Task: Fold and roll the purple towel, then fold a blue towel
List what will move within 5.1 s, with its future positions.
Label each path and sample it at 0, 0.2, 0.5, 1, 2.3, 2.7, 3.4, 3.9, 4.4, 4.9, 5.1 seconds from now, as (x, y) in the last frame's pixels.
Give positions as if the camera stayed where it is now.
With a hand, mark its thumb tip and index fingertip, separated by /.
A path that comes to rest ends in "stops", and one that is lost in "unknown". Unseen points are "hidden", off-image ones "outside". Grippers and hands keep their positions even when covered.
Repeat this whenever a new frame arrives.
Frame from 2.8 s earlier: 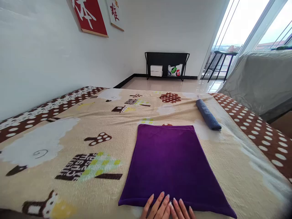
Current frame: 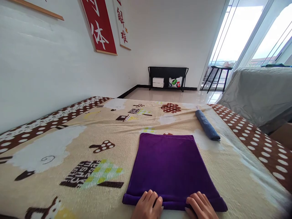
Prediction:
purple towel: (171, 172) (171, 172) (171, 172) (171, 172) (171, 171) (171, 169) (169, 165) stops
left hand: (158, 201)/(161, 200) (153, 198)/(159, 195) (168, 206)/(175, 198) (163, 207)/(173, 198) (131, 197)/(137, 187) (128, 203)/(141, 194) (159, 188)/(164, 182) (161, 195)/(171, 188) (153, 197)/(164, 187) (147, 194)/(150, 181) (173, 201)/(174, 185)

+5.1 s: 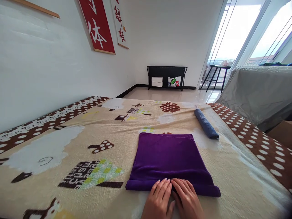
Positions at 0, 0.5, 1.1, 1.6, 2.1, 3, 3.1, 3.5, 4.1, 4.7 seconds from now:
purple towel: (169, 164) (169, 164) (169, 163) (169, 164) (169, 164) (169, 161) (169, 161) (170, 171) stops
left hand: (173, 200)/(174, 185) (142, 187)/(146, 173) (141, 182)/(143, 168) (134, 198)/(142, 188) (133, 197)/(143, 186) (135, 185)/(145, 178) (136, 184)/(145, 178) (133, 197)/(142, 193) (161, 198)/(167, 186) (165, 196)/(168, 182)
right hand: (176, 192)/(171, 184) (196, 191)/(195, 176) (200, 188)/(201, 171) (216, 204)/(210, 192) (214, 202)/(209, 190) (211, 188)/(204, 183) (210, 187)/(204, 184) (216, 202)/(210, 200) (186, 201)/(180, 186) (178, 196)/(175, 181)

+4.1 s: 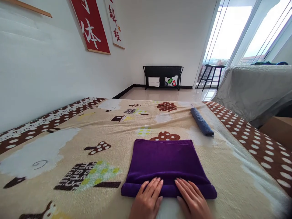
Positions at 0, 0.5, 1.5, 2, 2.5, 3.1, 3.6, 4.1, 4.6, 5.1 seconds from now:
left hand: (158, 194)/(164, 182) (162, 192)/(165, 179) (134, 188)/(137, 178) (161, 188)/(163, 176) (131, 187)/(133, 180) (133, 185)/(131, 176) (142, 181)/(141, 171) (149, 180)/(151, 168) (161, 184)/(164, 171) (151, 178)/(151, 167)
right hand: (182, 196)/(176, 182) (174, 192)/(172, 177) (200, 193)/(200, 178) (179, 187)/(178, 177) (199, 192)/(202, 179) (197, 191)/(201, 177) (191, 188)/(194, 174) (180, 184)/(183, 171) (171, 185)/(172, 172) (181, 179)/(184, 167)

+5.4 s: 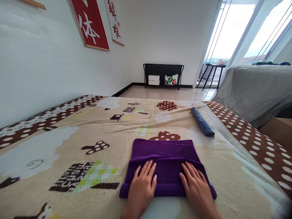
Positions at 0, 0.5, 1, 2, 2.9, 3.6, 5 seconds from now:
purple towel: (166, 168) (165, 169) (165, 166) (165, 175) stops
left hand: (154, 176)/(156, 163) (129, 193)/(137, 183) (127, 189)/(138, 182) (146, 196)/(150, 181) (144, 193)/(148, 179) (151, 193)/(154, 179) (156, 186)/(158, 173)
right hand: (181, 177)/(181, 165) (208, 197)/(202, 185) (208, 191)/(201, 184) (190, 201)/(187, 183) (194, 194)/(192, 183) (183, 192)/(181, 180) (183, 187)/(182, 176)

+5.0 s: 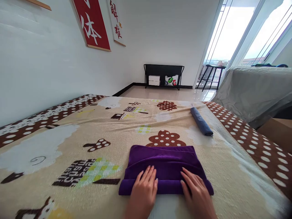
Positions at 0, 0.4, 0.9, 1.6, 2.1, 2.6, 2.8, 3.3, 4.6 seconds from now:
left hand: (156, 182)/(158, 170) (148, 180)/(149, 166) (172, 178)/(173, 165) (136, 152)/(138, 148) (135, 148)/(134, 148) (134, 142)/(133, 144) (131, 142)/(131, 142) (143, 161)/(150, 151) (132, 181)/(139, 178)
right hand: (182, 183)/(181, 173) (193, 182)/(193, 169) (180, 178)/(177, 166) (191, 154)/(192, 153) (191, 152)/(193, 153) (191, 148)/(193, 151) (192, 148)/(194, 150) (181, 168)/(174, 154) (202, 181)/(195, 175)

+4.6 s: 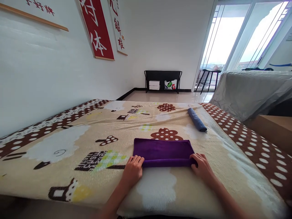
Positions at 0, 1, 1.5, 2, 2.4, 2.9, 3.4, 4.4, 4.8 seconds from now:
left hand: (138, 166)/(143, 163) (144, 169)/(148, 156) (135, 170)/(142, 160) (134, 170)/(141, 160) (133, 169)/(139, 159) (131, 168)/(139, 159) (136, 157)/(140, 155) (160, 160)/(162, 148) (155, 155)/(155, 147)
right hand: (195, 165)/(190, 161) (189, 170)/(184, 156) (195, 170)/(187, 158) (195, 170)/(187, 158) (196, 170)/(188, 158) (198, 165)/(190, 157) (193, 157)/(187, 154) (173, 161)/(169, 150) (172, 160)/(170, 149)

